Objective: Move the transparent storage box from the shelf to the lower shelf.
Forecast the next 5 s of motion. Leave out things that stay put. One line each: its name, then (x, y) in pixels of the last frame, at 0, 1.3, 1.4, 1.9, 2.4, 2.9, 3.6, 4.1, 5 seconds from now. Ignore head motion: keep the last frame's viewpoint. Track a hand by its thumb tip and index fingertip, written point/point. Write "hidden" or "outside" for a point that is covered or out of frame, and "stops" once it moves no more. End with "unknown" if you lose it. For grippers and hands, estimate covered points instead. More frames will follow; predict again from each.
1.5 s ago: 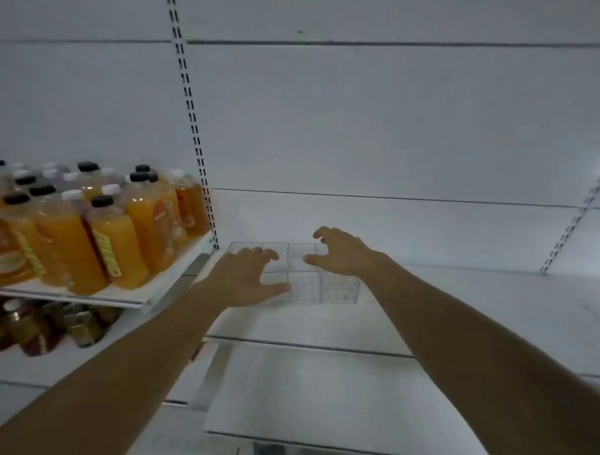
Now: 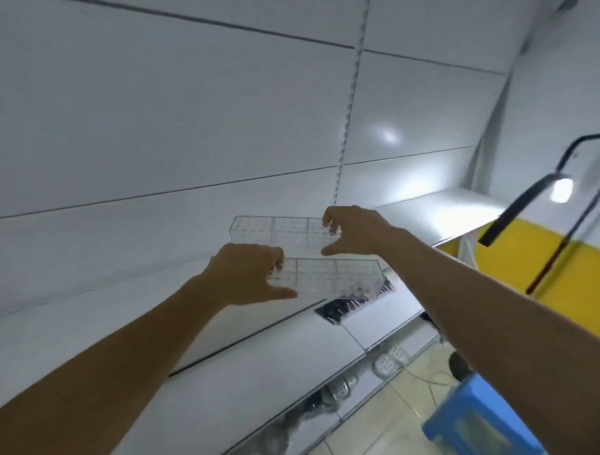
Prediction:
transparent perforated storage box: (325, 279) outside outside outside outside outside outside outside (500, 272)
transparent perforated storage box: (284, 231) outside outside outside outside outside outside outside (481, 247)
left hand: (298, 294)/(280, 267) outside/(573, 346) outside/(593, 351) outside outside outside outside (599, 282)/(582, 270) (507, 277)/(485, 271)
right hand: (320, 252)/(325, 227) outside outside outside outside outside outside outside (496, 256)/(485, 244)

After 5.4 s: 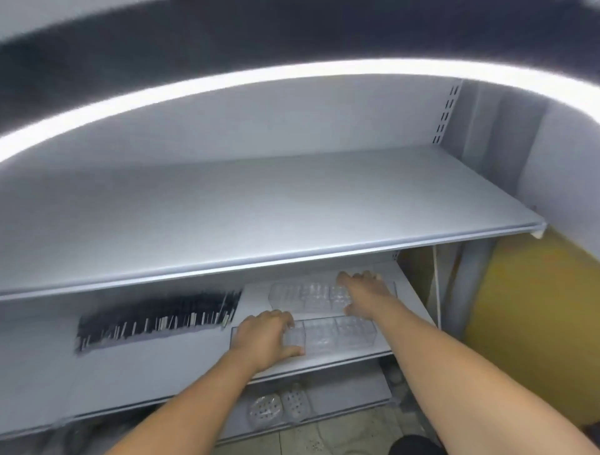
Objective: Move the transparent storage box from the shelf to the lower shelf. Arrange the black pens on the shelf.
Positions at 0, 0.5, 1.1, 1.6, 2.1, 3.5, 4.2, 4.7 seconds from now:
transparent perforated storage box: (305, 336) (306, 335) (305, 322) stops
transparent perforated storage box: (328, 296) (316, 289) (316, 282) stops
left hand: (306, 350)/(292, 325) (307, 345)/(295, 322) (313, 334)/(300, 313) (318, 320)/(303, 292) (256, 312)/(236, 276) outside (28, 354)/(22, 332) (86, 324)/(74, 308)
right hand: (346, 309)/(342, 281) (334, 298)/(325, 275) (332, 287)/(330, 264) (323, 282)/(330, 255) (300, 293)/(315, 259) outside/(50, 343) (138, 322)/(173, 307) (194, 297)/(226, 288)

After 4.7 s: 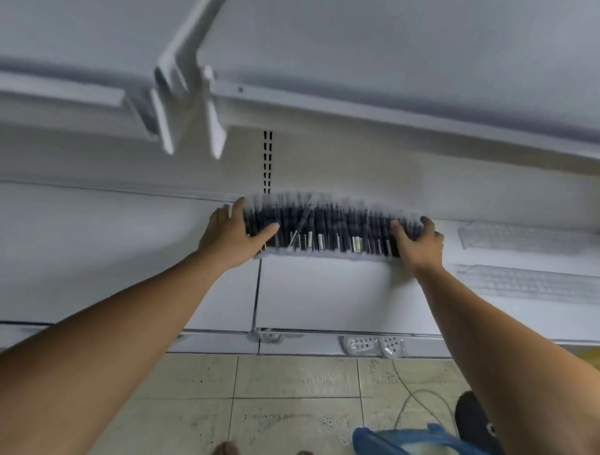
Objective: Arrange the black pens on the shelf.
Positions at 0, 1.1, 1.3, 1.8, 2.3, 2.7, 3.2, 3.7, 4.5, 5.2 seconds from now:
bunch of black pens: (332, 228) (324, 222) (324, 223) (326, 224) (320, 225) (323, 223) (323, 223) (327, 224) (323, 221) (318, 223)
left hand: (276, 224)/(239, 197) (315, 222)/(285, 193) (298, 214)/(282, 188) (290, 209)/(280, 185) (318, 265)/(291, 197) (328, 243)/(296, 193) (323, 257)/(293, 193) (306, 215)/(274, 185) (320, 217)/(294, 185) (323, 262)/(303, 199)
right hand: (394, 222)/(422, 219) (342, 227)/(367, 209) (345, 226)/(375, 208) (367, 220)/(381, 199) (324, 263)/(355, 205) (322, 249)/(347, 205) (323, 255)/(347, 204) (365, 215)/(384, 205) (332, 217)/(355, 191) (318, 250)/(345, 199)

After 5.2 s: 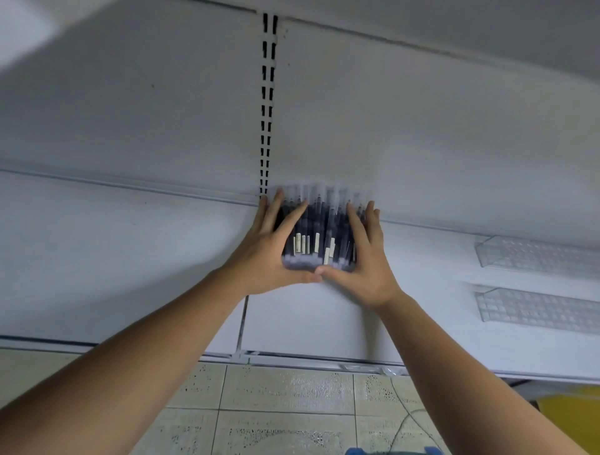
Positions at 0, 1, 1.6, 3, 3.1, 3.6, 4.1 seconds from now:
left hand: (322, 276)/(304, 201) (320, 267)/(298, 199) (299, 223)/(276, 190) (304, 269)/(283, 199) (304, 272)/(285, 199) (297, 278)/(289, 200) (291, 221)/(278, 188)
right hand: (318, 263)/(351, 204) (314, 267)/(343, 205) (364, 219)/(383, 211) (339, 295)/(378, 225) (338, 287)/(375, 220) (342, 279)/(370, 217) (372, 229)/(386, 213)

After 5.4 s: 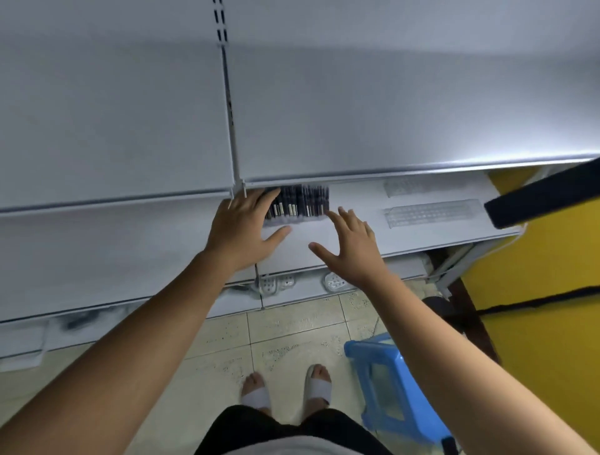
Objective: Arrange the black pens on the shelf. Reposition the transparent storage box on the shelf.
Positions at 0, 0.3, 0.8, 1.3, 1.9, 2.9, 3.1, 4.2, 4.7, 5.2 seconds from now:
left hand: (289, 224)/(275, 188) (350, 246)/(343, 202) (579, 404)/(591, 349) outside outside (498, 215)/(483, 184) (469, 203)/(454, 174) (441, 216)/(423, 190) (420, 221)/(405, 195) (395, 222)/(378, 199)
right hand: (312, 242)/(329, 210) (369, 253)/(399, 224) (591, 418)/outside outside outside (543, 220)/(551, 196) (499, 196)/(505, 178) (452, 216)/(453, 193) (441, 217)/(444, 193) (416, 219)/(418, 194)

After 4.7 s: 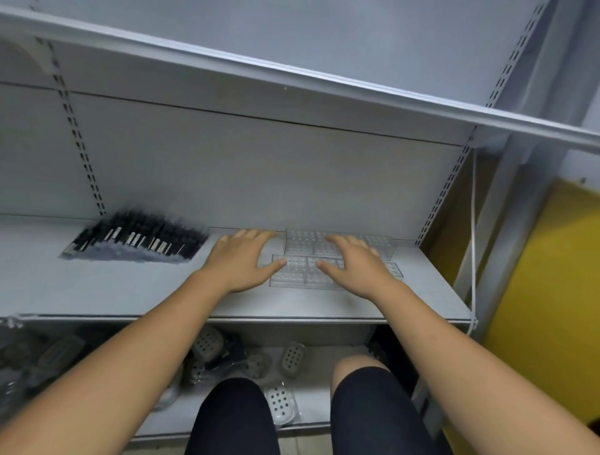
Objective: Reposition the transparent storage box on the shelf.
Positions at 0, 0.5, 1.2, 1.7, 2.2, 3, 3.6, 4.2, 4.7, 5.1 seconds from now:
transparent perforated storage box: (336, 274) (336, 274) (336, 274) (336, 274) (336, 274) (342, 271) (336, 251) (335, 245) stops
transparent perforated storage box: (339, 246) (339, 246) (339, 246) (339, 246) (339, 246) (339, 246) (339, 246) (334, 229) stops
bunch of black pens: (136, 238) (136, 238) (136, 238) (148, 236) (147, 236) (155, 238) (155, 238) (155, 238) (155, 238) (149, 237)
left hand: (285, 259)/(274, 230) (247, 256)/(235, 229) (207, 252)/(191, 237) (203, 252)/(199, 252) (210, 251)/(199, 237) (317, 256)/(283, 231) (283, 218)/(279, 223) (275, 217)/(274, 217) (262, 223)/(250, 205) (223, 255)/(201, 235)
right hand: (318, 260)/(328, 235) (278, 255)/(288, 228) (274, 245)/(278, 226) (302, 248)/(303, 233) (327, 268)/(327, 246) (376, 248)/(393, 233) (406, 225)/(382, 234) (403, 222)/(384, 232) (322, 227)/(327, 214) (246, 243)/(251, 223)

